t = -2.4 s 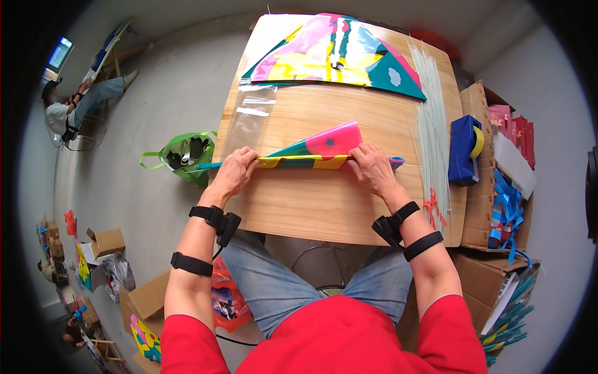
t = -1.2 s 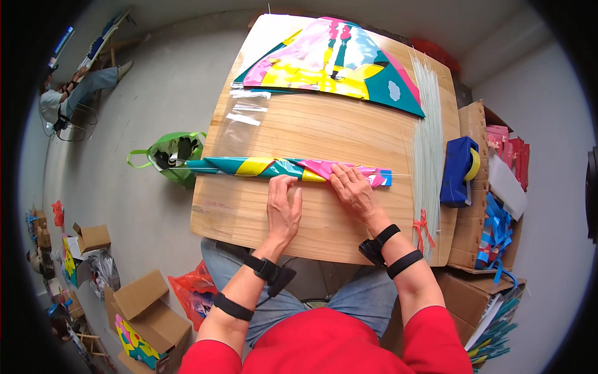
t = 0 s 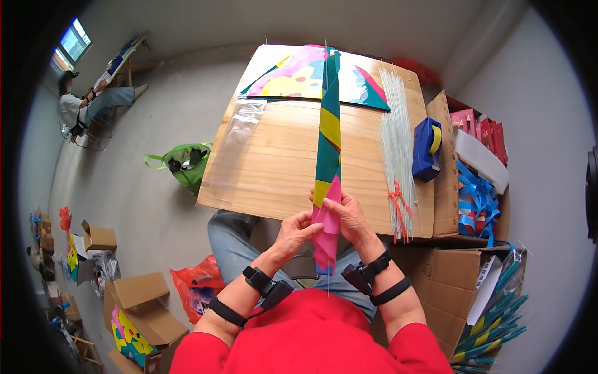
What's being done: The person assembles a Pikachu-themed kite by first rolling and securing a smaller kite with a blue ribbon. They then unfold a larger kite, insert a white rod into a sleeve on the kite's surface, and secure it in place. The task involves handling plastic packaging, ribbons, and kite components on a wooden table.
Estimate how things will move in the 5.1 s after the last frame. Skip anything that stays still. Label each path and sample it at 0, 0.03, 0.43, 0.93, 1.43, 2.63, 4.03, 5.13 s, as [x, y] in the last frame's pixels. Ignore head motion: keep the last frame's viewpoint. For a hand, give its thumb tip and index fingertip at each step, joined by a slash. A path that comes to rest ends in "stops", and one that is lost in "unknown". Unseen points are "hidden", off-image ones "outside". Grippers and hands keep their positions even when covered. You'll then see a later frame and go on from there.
rolled teal, yellow and pink kite: [328, 164] [328, 164] [346, 160] [336, 197] [345, 219] [336, 269] [337, 262] [329, 231]
clear plastic sleeve: [234, 150] [234, 150] [234, 150] [238, 145] [259, 157] [256, 156] [269, 150] [291, 156]
left hand: [319, 222]/[322, 215] [319, 223]/[321, 215] [287, 204]/[286, 200] [225, 189]/[223, 184] [262, 207]/[256, 188] [260, 208]/[259, 194] [285, 196]/[282, 198] [311, 206]/[315, 212]
right hand: [324, 198]/[318, 188] [324, 197]/[318, 187] [344, 193]/[339, 186] [349, 236]/[343, 231] [365, 258]/[358, 254] [370, 307]/[366, 305] [363, 299]/[355, 295] [344, 263]/[340, 258]

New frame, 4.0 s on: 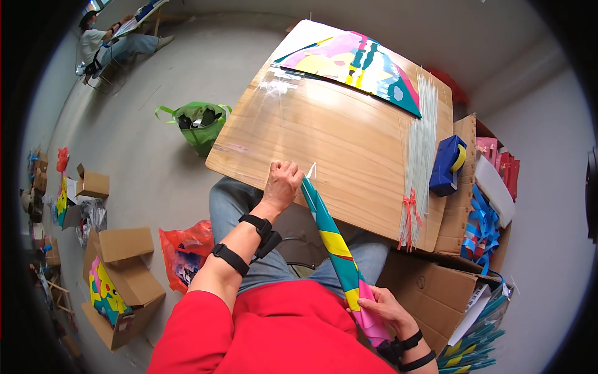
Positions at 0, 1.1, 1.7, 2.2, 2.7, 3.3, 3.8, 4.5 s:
rolled teal, yellow and pink kite: [341, 257] [338, 222] [335, 205] [335, 210] [334, 205] [326, 189] [324, 176] [322, 164]
clear plastic sleeve: [294, 126] [316, 137] [324, 147] [326, 157] [327, 158] [324, 167] stops
left hand: [301, 178]/[298, 178] [325, 193]/[327, 200] [339, 224]/[341, 227] [338, 224]/[340, 227] [341, 229]/[340, 230] [339, 238]/[340, 240] [341, 249]/[342, 252] [342, 260]/[343, 259]
right hand: [359, 300]/[351, 293] [346, 259]/[342, 253] [340, 236]/[343, 227] [355, 322]/[360, 308] [358, 320]/[363, 310] [354, 291]/[376, 268] [351, 278]/[373, 255] [348, 261]/[360, 246]

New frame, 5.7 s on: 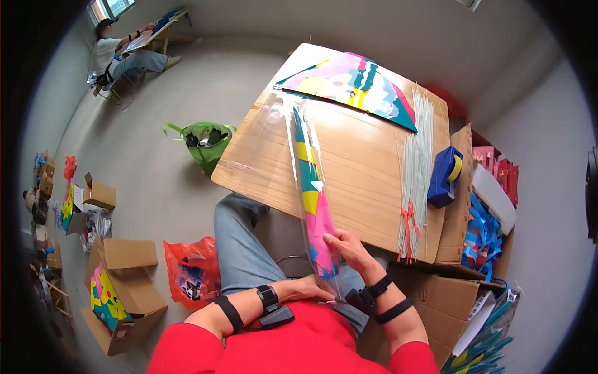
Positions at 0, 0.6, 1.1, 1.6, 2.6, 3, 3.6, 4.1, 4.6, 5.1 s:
rolled teal, yellow and pink kite: [312, 194] [343, 164] [343, 171] [342, 173] [342, 172] [345, 159] [349, 137] [348, 136] [347, 137] [345, 141]
clear plastic sleeve: [312, 194] [343, 167] [342, 173] [341, 175] [342, 175] [344, 163] [348, 142] [348, 141] [347, 141] [345, 145]
left hand: [334, 300]/[334, 298] [329, 262]/[333, 261] [328, 264]/[332, 262] [328, 264]/[331, 263] [323, 257]/[324, 254] [336, 226]/[333, 225] [321, 215]/[329, 209] [328, 214]/[325, 209] [322, 218]/[323, 212] [323, 217]/[324, 213]
right hand: [325, 235]/[322, 241] [347, 206]/[352, 207] [341, 277]/[342, 272] [340, 270]/[343, 265] [346, 264]/[351, 260] [345, 235]/[346, 235] [338, 225]/[340, 222] [329, 230]/[330, 228] [325, 229]/[327, 227] [342, 270]/[342, 268]

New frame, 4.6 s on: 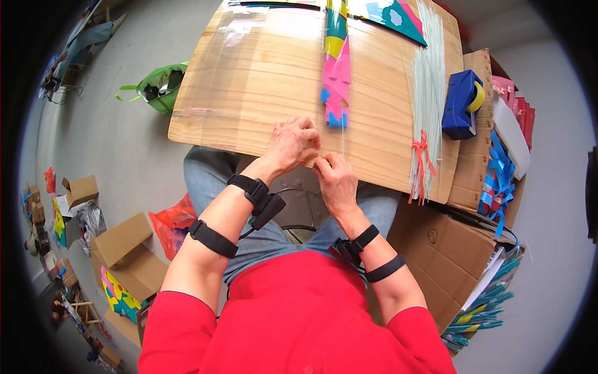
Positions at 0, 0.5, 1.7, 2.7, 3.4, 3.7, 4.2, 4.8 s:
rolled teal, yellow and pink kite: [336, 49] [334, 54] [334, 58] [335, 70] [335, 64] stops
clear plastic sleeve: [336, 54] [334, 59] [333, 63] [334, 74] [335, 67] stops
left hand: [313, 155]/[314, 147] [313, 154]/[314, 148] [308, 155]/[336, 148] [301, 180]/[321, 170] [303, 173]/[314, 163] [299, 172]/[305, 165] [306, 176]/[305, 173] [310, 169]/[303, 173]
right hand: [318, 169]/[320, 167] [343, 215]/[344, 214] [330, 181]/[328, 187] [353, 187]/[345, 173] [345, 180]/[346, 170] [348, 177]/[349, 172] stops

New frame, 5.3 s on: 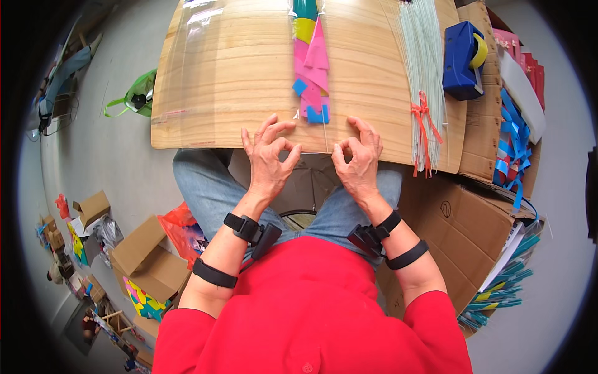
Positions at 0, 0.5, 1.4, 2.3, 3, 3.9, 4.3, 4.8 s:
rolled teal, yellow and pink kite: [307, 34] [308, 33] [311, 31] [307, 30] [309, 30] [375, 93] hidden [482, 338]
clear plastic sleeve: [307, 38] [308, 38] [311, 34] [306, 32] [309, 33] [375, 93] hidden [491, 340]
left hand: [299, 149]/[291, 155] [300, 148]/[292, 156] [293, 145]/[282, 131] [286, 144]/[287, 145] [301, 140]/[303, 147] [389, 123]/[397, 106] [508, 371]/[535, 351] [429, 197]/[446, 165]
right hand: [339, 148]/[344, 151] [339, 147]/[344, 151] [345, 145]/[351, 137] [330, 145]/[323, 160] [329, 138]/[322, 147] [386, 224]/[382, 205] unknown

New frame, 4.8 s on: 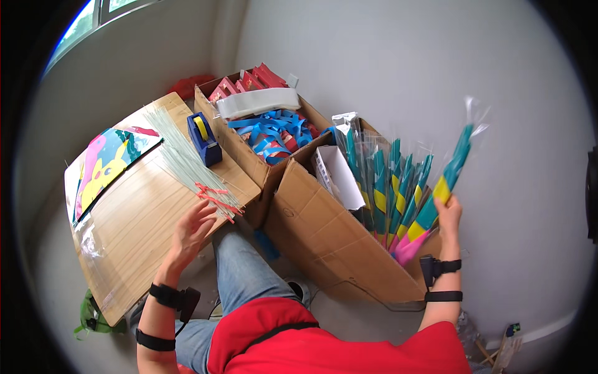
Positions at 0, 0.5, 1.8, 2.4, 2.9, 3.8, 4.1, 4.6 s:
flat Pikachu kite: [110, 164] [110, 164] [100, 169] [101, 171] [100, 175] [107, 174] [155, 220] [167, 270]
left hand: [209, 221]/[206, 200] [179, 257]/[178, 250] [141, 238]/[131, 224] [141, 238]/[131, 223] [141, 237]/[131, 223] [106, 218]/[115, 210] [146, 268]/[143, 260] [171, 312]/[167, 306]
right hand: [434, 200]/[438, 193] [254, 190]/[251, 181] [138, 146]/[136, 132] [137, 133]/[143, 134] [132, 139]/[137, 139] [155, 177]/[153, 174] [191, 181]/[177, 196] [173, 192]/[183, 187]

